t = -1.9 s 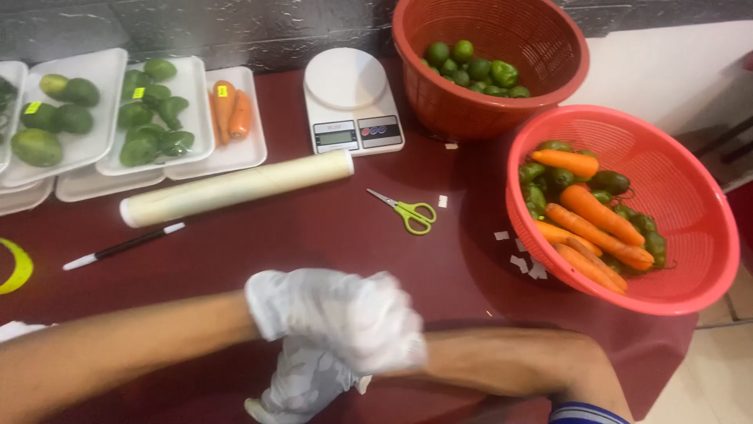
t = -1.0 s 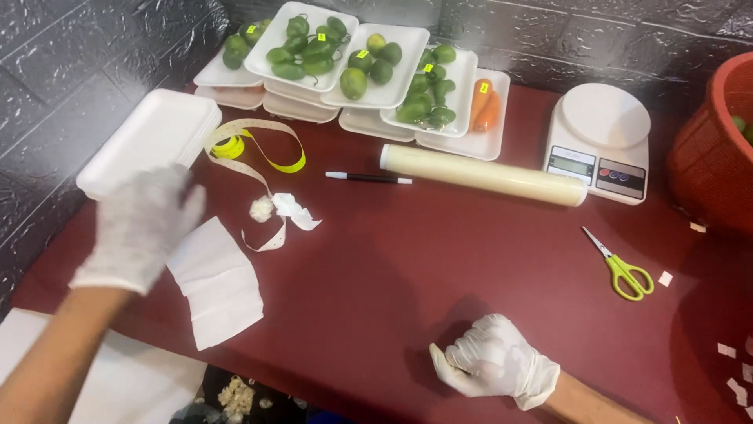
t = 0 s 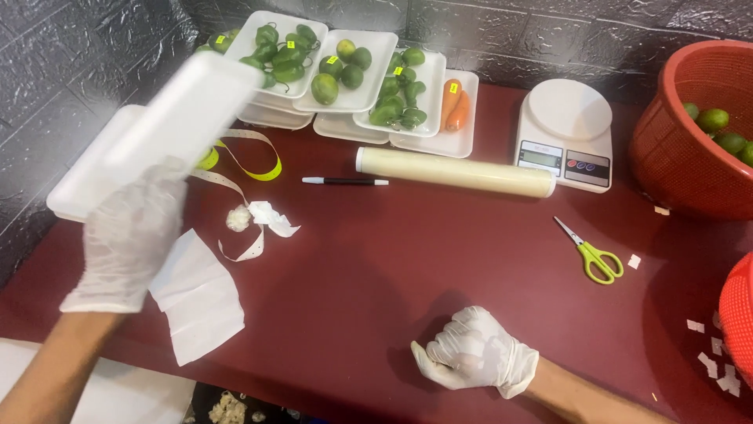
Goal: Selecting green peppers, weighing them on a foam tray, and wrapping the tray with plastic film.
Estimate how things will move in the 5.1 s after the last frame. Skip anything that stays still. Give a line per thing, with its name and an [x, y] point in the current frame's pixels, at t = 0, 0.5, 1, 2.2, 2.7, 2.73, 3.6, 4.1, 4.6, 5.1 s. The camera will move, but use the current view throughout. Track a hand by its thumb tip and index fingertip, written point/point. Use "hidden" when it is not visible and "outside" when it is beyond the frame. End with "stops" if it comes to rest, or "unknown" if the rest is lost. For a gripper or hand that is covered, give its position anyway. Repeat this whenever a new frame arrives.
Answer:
white foam tray: [179, 118] [424, 228] [458, 244] [459, 248] [455, 253] [449, 263] [436, 268] stops
roll of plastic film: [455, 172] [455, 172] [455, 172] [455, 172] [455, 172] [455, 172] [455, 172] [424, 167] [299, 147] [276, 138]
left hand: [168, 179]/[176, 162] [360, 283]/[382, 261] [391, 280]/[421, 267] [400, 284]/[416, 262] [409, 286]/[391, 285] [409, 283]/[377, 296] [390, 210]/[396, 175] [396, 179]/[407, 144] [276, 159]/[285, 128] [258, 144]/[281, 111]
right hand: [415, 345]/[460, 363] [411, 362]/[463, 371] [409, 365]/[457, 372] [410, 362]/[457, 368] [410, 370]/[460, 371] [412, 374]/[462, 373] [406, 328]/[413, 290] [409, 321]/[414, 293] stops

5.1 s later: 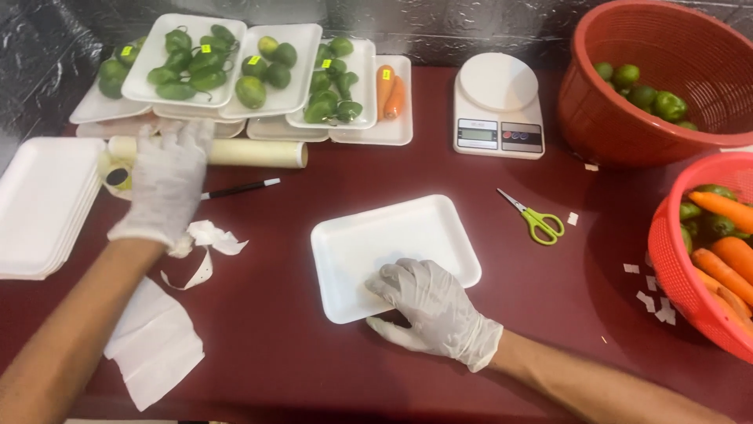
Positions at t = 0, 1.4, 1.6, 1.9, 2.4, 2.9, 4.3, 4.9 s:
white foam tray: [395, 257] [327, 226] [327, 225] [326, 226] [313, 224] [301, 224] [291, 220] [294, 179]
white digital kitchen scale: [498, 105] [498, 105] [492, 102] [487, 108] [461, 195] [450, 232] [425, 233] [425, 233]
left hand: [192, 161]/[211, 122] [268, 210]/[307, 205] [252, 219]/[307, 209] [240, 226]/[306, 208] [284, 203]/[290, 185] [226, 228]/[284, 204] [244, 204]/[207, 204] [216, 165]/[229, 161]
right hand: [372, 315]/[371, 287] [478, 91]/[495, 68] [464, 70]/[491, 43] [449, 93]/[486, 61] [418, 189]/[453, 142] [465, 280]/[486, 184] [440, 247]/[476, 179] [459, 207]/[449, 206]

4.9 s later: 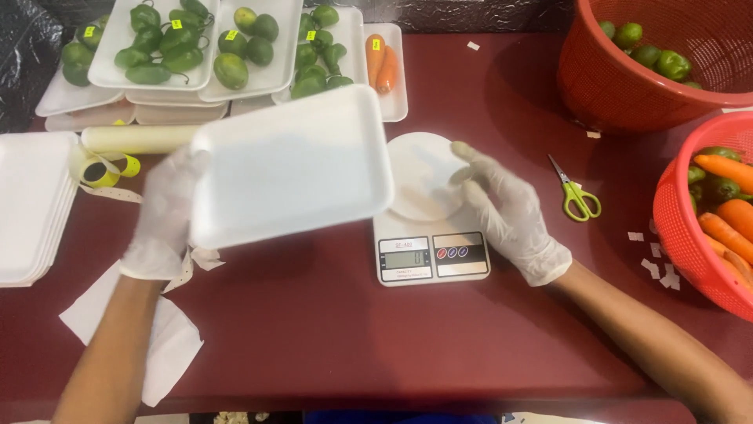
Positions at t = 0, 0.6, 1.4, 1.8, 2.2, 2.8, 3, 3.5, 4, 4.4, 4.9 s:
white foam tray: [292, 165] [396, 170] [432, 167] stops
left hand: [206, 155]/[219, 149] [285, 180]/[299, 165] [270, 178]/[291, 177] [277, 192]/[264, 217] [274, 185]/[262, 219] [274, 183]/[264, 211] [274, 182]/[249, 210] [274, 179]/[246, 210] [265, 172]/[262, 221] [281, 186]/[272, 227] [314, 221]/[305, 226]
right hand: [468, 185]/[456, 184] [478, 187]/[465, 187] [556, 149]/[555, 109] [551, 154]/[539, 127] [523, 175]/[524, 158] [461, 248]/[463, 181] [461, 246]/[452, 180] [460, 241]/[459, 167] [566, 151]/[567, 111] [561, 143]/[548, 121] [515, 158]/[513, 147]

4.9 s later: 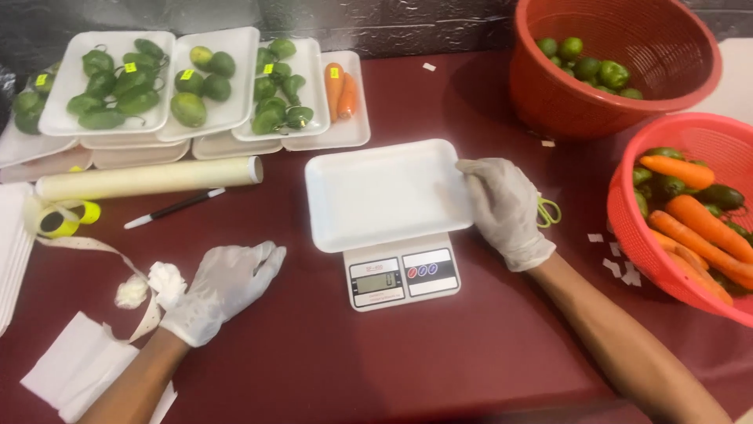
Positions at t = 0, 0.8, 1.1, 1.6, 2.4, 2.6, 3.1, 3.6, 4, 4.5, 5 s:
green pepper with curled stem: hidden hidden [634, 179] [573, 125] [348, 179] [353, 186] stops
dark green pepper: hidden hidden hidden hidden hidden hidden [724, 200] [718, 199] [697, 120] [386, 165] [373, 172]
left hand: [280, 254]/[274, 258] [268, 253]/[243, 275] [267, 255]/[241, 274] [274, 259]/[252, 277] [276, 259]/[267, 273] [276, 258]/[266, 275] [271, 262]/[250, 278] [272, 259]/[250, 276] [274, 257]/[249, 276] [277, 256]/[264, 278] [278, 259]/[272, 267]
right hand: [468, 177]/[465, 167] [677, 173]/[641, 159] [634, 195]/[624, 170] [567, 149]/[576, 121] [346, 196]/[346, 174] [358, 177]/[366, 156] [679, 105]/[690, 120] [714, 208]/[723, 190] [679, 131]/[692, 118] [392, 175]/[393, 152] [380, 178]/[379, 157]

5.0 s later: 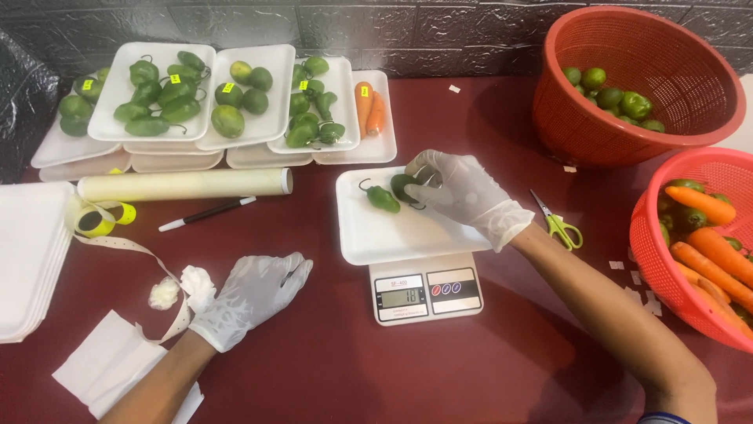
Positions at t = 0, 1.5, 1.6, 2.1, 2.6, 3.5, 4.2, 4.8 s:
small round green pepper: hidden [711, 209] [709, 208] [613, 176] [465, 177] [443, 183] stops
left hand: [307, 266]/[298, 274] [295, 265]/[273, 282] [296, 265]/[274, 282] [300, 266]/[279, 282] [307, 267]/[291, 283] [307, 267]/[294, 282] [295, 268]/[275, 283] [299, 267]/[277, 282]
right hand: [412, 193]/[411, 173] [691, 220]/[709, 217] [708, 215]/[716, 208] [635, 196]/[615, 160] [471, 181]/[464, 170] [458, 198]/[455, 160] [728, 179]/[710, 173] [691, 184]/[686, 187]

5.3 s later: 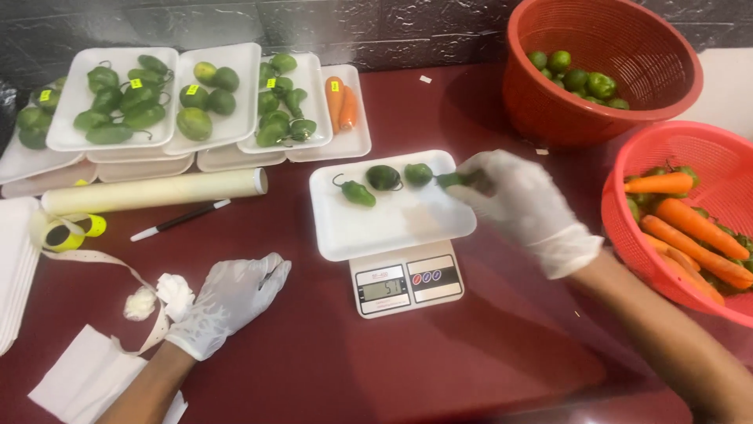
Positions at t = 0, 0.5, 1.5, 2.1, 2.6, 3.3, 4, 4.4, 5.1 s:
tapered green pepper: [459, 180] [425, 190] [419, 199] stops
plump green pepper: hidden hidden hidden [635, 210] [651, 183] [406, 197] [398, 207] stops
left hand: [281, 269]/[272, 284] [283, 267]/[271, 285] [275, 268]/[255, 286] [273, 267]/[254, 286] [277, 268]/[255, 285] [281, 267]/[272, 281] [281, 269]/[272, 282] [274, 271]/[257, 284] [274, 264]/[253, 283]
right hand: [450, 194]/[459, 172] [422, 208]/[434, 190] [655, 170]/[653, 175] [627, 222]/[613, 222] [650, 198]/[636, 184] [404, 216]/[397, 186] [404, 208]/[399, 188] [621, 150]/[618, 134] [706, 183]/[692, 156]

